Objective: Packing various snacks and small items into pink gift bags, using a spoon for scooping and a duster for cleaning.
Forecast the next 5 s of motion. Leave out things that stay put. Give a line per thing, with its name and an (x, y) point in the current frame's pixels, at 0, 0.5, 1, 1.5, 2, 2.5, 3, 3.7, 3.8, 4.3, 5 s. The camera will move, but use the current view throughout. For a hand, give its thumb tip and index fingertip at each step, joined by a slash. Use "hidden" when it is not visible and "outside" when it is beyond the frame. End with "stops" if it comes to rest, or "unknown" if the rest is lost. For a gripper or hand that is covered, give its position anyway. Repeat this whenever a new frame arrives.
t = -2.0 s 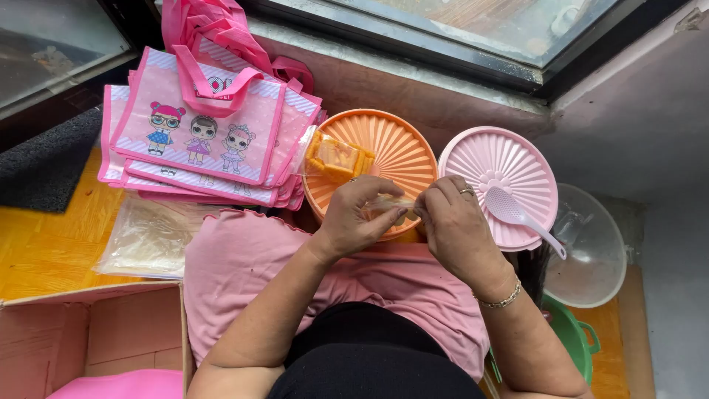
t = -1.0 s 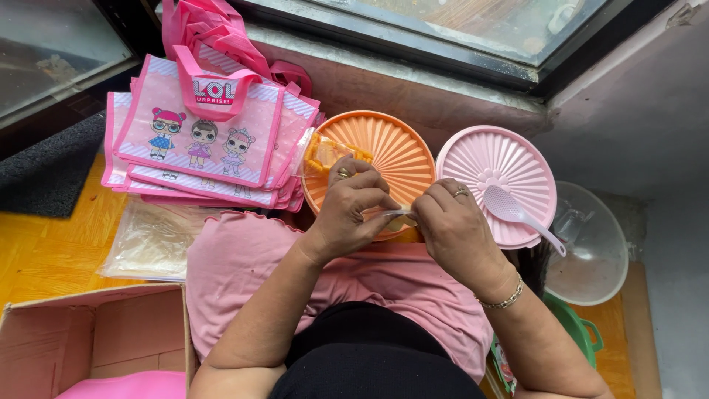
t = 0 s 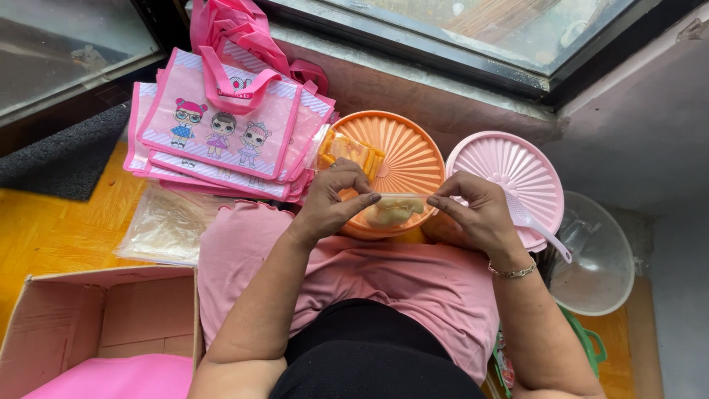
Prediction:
zip bag of pale curly snacks: (395, 209) (364, 188) (338, 191) stops
small clear zip bag: hidden hidden hidden hidden hidden hidden hidden (269, 196) (327, 214) (416, 253) (431, 246)
left hand: (378, 196)/(372, 198) (335, 177)/(333, 184) (308, 198)/(299, 203) (190, 216)/(172, 205) (204, 230)/(183, 221) (213, 240)/(208, 236) (202, 231)/(200, 229) (249, 199)/(256, 186) (305, 203)/(309, 190) (411, 238)/(415, 215) (443, 243)/(406, 154)
right hand: (431, 199)/(435, 199) (373, 219)/(388, 182) (378, 190)/(367, 185) (393, 204)/(389, 195) (396, 208)/(394, 200) (392, 210)/(390, 202) (392, 211)/(390, 203) (389, 205)/(390, 191) (388, 216)/(384, 189) (449, 210)/(443, 201) (440, 258)/(447, 270)

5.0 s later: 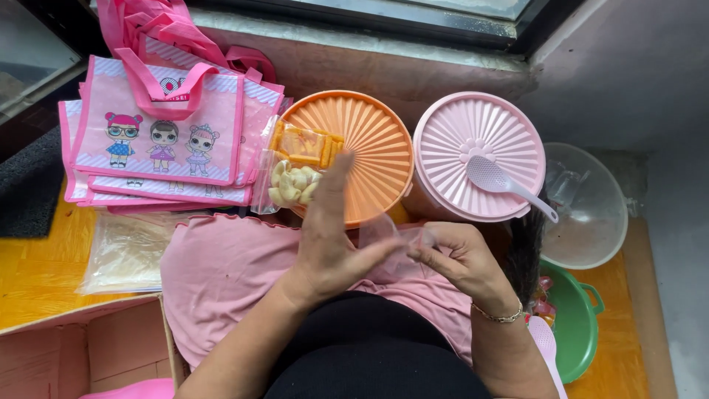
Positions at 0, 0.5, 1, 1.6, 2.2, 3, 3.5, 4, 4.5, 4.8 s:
small clear zip bag: (394, 244) (434, 238) (436, 240) (467, 255) (464, 269) (456, 272) (457, 271) (510, 289) (488, 247) (464, 216)
pink plastic rice spoon: (543, 341) (543, 341) (543, 341) (543, 341) (541, 340) (547, 318) (544, 319) (555, 325) (548, 246) (485, 189)
orange jelly cup: hidden hidden hidden hidden hidden (536, 316) (541, 306) (556, 323) (547, 248) (478, 193)
left hand: (406, 240)/(346, 149) (425, 257)/(426, 220) (424, 250)/(420, 226) (453, 272)/(465, 234) (462, 286)/(465, 244) (453, 287)/(457, 251) (452, 286)/(456, 255) (494, 301)/(496, 273) (477, 261)/(468, 235) (472, 224)/(451, 201)
right hand: (409, 252)/(419, 263) (430, 251)/(452, 215) (427, 254)/(437, 258) (462, 268)/(459, 278) (536, 358)/(549, 353) (552, 324)/(550, 322) (554, 324)/(551, 322) (566, 333)/(561, 330) (567, 252)/(551, 255) (507, 189)/(505, 190)

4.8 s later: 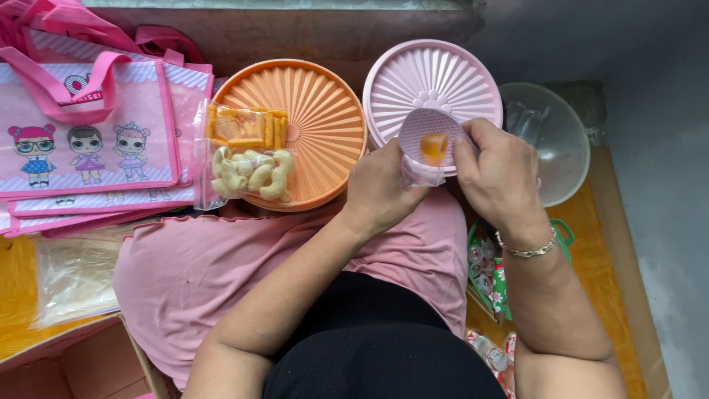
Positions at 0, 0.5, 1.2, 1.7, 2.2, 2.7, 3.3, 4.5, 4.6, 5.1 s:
small clear zip bag: (422, 173) (380, 149) (339, 125) (341, 134) (340, 136) (340, 135) (333, 118) (337, 115) (333, 115) (327, 111)
pink plastic rice spoon: (436, 140) (405, 116) (571, 185) (527, 247) (536, 254) (538, 263) (531, 210) (365, 88) (359, 89) (366, 69)
orange jelly cup: (433, 146) (380, 141) hidden hidden hidden hidden hidden hidden hidden hidden
green jelly cup: hidden hidden hidden hidden (529, 250) (528, 257) (526, 220) (340, 122) (337, 120) hidden
red jelly cup: hidden hidden hidden hidden (541, 253) (540, 259) (538, 206) (337, 96) (332, 96) (324, 119)
left hand: (431, 180)/(407, 159) (402, 162)/(375, 138) (357, 130)/(335, 109) (357, 138)/(339, 111) (358, 140)/(340, 115) (358, 140)/(339, 116) (360, 130)/(346, 106) (358, 134)/(339, 114) (355, 134)/(333, 99) (347, 120)/(317, 87)
right hand: (460, 136)/(459, 138) (430, 120)/(425, 111) (590, 200)/(586, 192) (533, 257)/(530, 242) (547, 264)/(544, 259) (549, 271)/(547, 265) (546, 209)/(530, 209) (386, 73)/(399, 79) (384, 75)/(394, 82) (405, 63)/(403, 58)

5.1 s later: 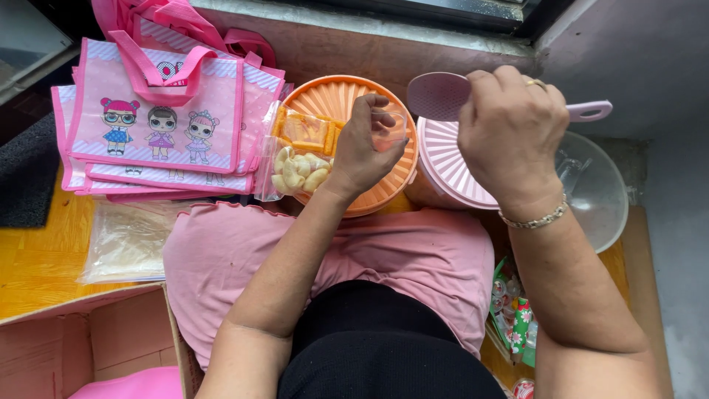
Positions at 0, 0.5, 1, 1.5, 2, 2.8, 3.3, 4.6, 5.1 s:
small clear zip bag: (389, 129) (391, 131) (386, 134) (386, 138) (385, 140) (382, 137) stops
pink plastic rice spoon: (445, 98) (629, 209) (532, 296) (539, 287) (484, 258) (530, 295) (531, 288) (512, 294) (523, 288)
black duster with green floral handle: (521, 321) (521, 321) (521, 321) (527, 254) (483, 251) (478, 246) stops
left hand: (405, 139)/(384, 105) (395, 141)/(382, 112) (403, 142)/(374, 124) (397, 145)/(381, 127) (400, 144)/(383, 130) (397, 141)/(378, 127) stops
right hand: (476, 97)/(475, 92) (656, 222)/(648, 214) (548, 304)/(540, 299) (506, 293)/(522, 295) (468, 260)/(468, 265) (542, 311)/(546, 302) (542, 304)/(544, 295) (527, 304)/(523, 296) (534, 297)/(533, 292)

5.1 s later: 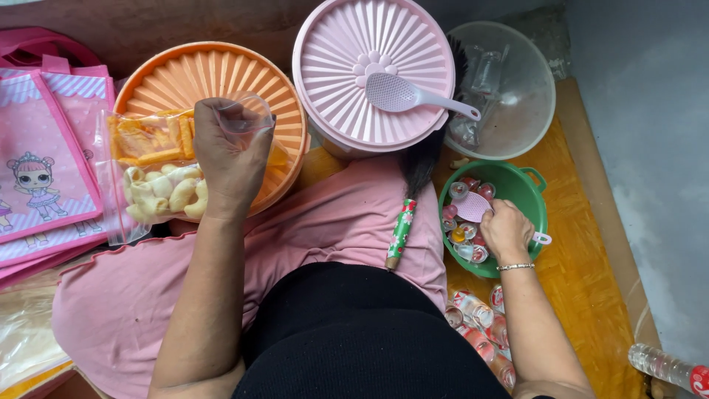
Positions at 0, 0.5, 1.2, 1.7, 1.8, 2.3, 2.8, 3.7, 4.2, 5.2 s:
small clear zip bag: (244, 121) (243, 120) (250, 119) (263, 113) (265, 112) (261, 104) (265, 111) (238, 124) (251, 142) (256, 145)
pink plastic rice spoon: (476, 208) (463, 211) (499, 205) (417, 132) (374, 113) (197, 70) (170, 104) (542, 131) (507, 227) (484, 283)
clear whitish jelly cup: hidden hidden (497, 205) (423, 129) (387, 109) (261, 97) (256, 110) (252, 137) (250, 152) (264, 152)
left hand: (268, 119)/(236, 108) (266, 116)/(233, 107) (279, 115)/(238, 103) (292, 118)/(248, 104) (292, 120)/(249, 101) (286, 113)/(242, 93) (288, 115)/(243, 93) (272, 128)/(213, 103) (255, 125)/(245, 128) (235, 129)/(214, 103)
right hand: (488, 214)/(487, 208) (475, 218)/(471, 213) (518, 211)/(511, 203) (447, 120)/(440, 128) (416, 100)/(409, 114) (291, 43)/(295, 38) (280, 72)/(270, 60) (549, 157)/(553, 139) (530, 229)/(533, 222) (268, 182)/(263, 160)

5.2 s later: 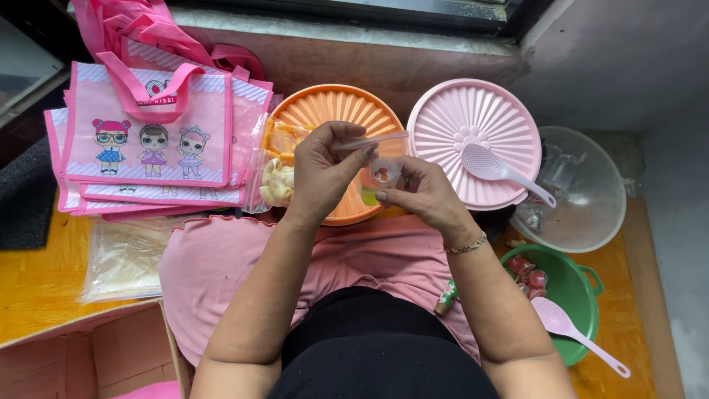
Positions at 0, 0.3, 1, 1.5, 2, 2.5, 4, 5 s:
small clear zip bag: (380, 166) (399, 171) (410, 204) (406, 219) (409, 225) (413, 231) (414, 231) (430, 246)
clear whitish jelly cup: (384, 173) (403, 184) (410, 212) (407, 228) (409, 233) hidden hidden (430, 253)
left hand: (372, 149)/(365, 128) (406, 197)/(402, 169) (403, 196)/(411, 193) (405, 204)/(411, 195) (405, 209)/(403, 218) (416, 223)/(415, 228) (425, 242)/(424, 220) (415, 233)/(410, 237)
right hand: (377, 197)/(378, 179) (391, 199)/(394, 183) (422, 189)/(426, 191) (420, 204)/(422, 201) (422, 211)/(422, 213) (419, 228)/(423, 229) (428, 234)/(435, 241) (453, 238)/(472, 254)

